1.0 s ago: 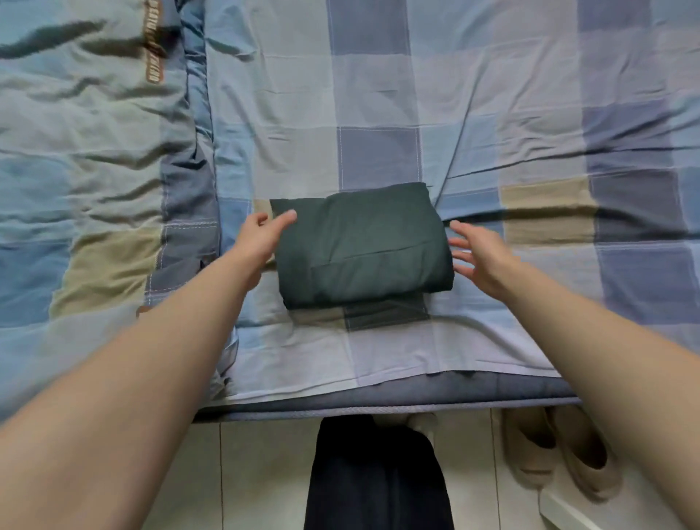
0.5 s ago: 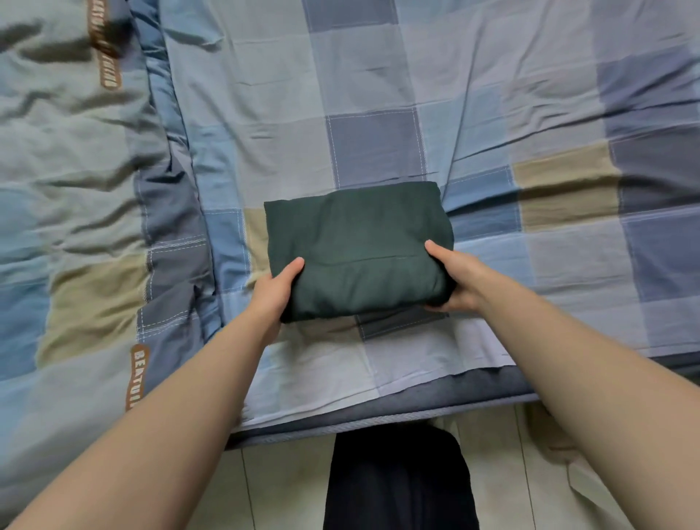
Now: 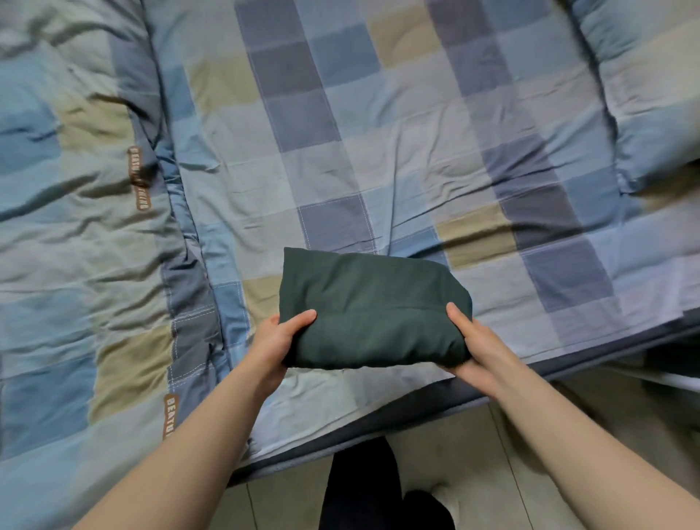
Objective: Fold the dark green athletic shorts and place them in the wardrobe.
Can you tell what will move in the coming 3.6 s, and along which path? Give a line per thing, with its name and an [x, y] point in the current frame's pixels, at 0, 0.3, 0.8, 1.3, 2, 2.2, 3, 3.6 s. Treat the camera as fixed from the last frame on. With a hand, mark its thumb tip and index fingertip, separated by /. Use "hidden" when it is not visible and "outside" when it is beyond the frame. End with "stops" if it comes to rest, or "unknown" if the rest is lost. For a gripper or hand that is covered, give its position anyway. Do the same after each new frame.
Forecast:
folded dark green shorts: [374, 310] [554, 295] hidden hidden hidden hidden hidden hidden
left hand: [315, 313]/[312, 308] [452, 288]/[445, 274] unknown
right hand: [445, 306]/[435, 305] [698, 325]/[644, 314] unknown

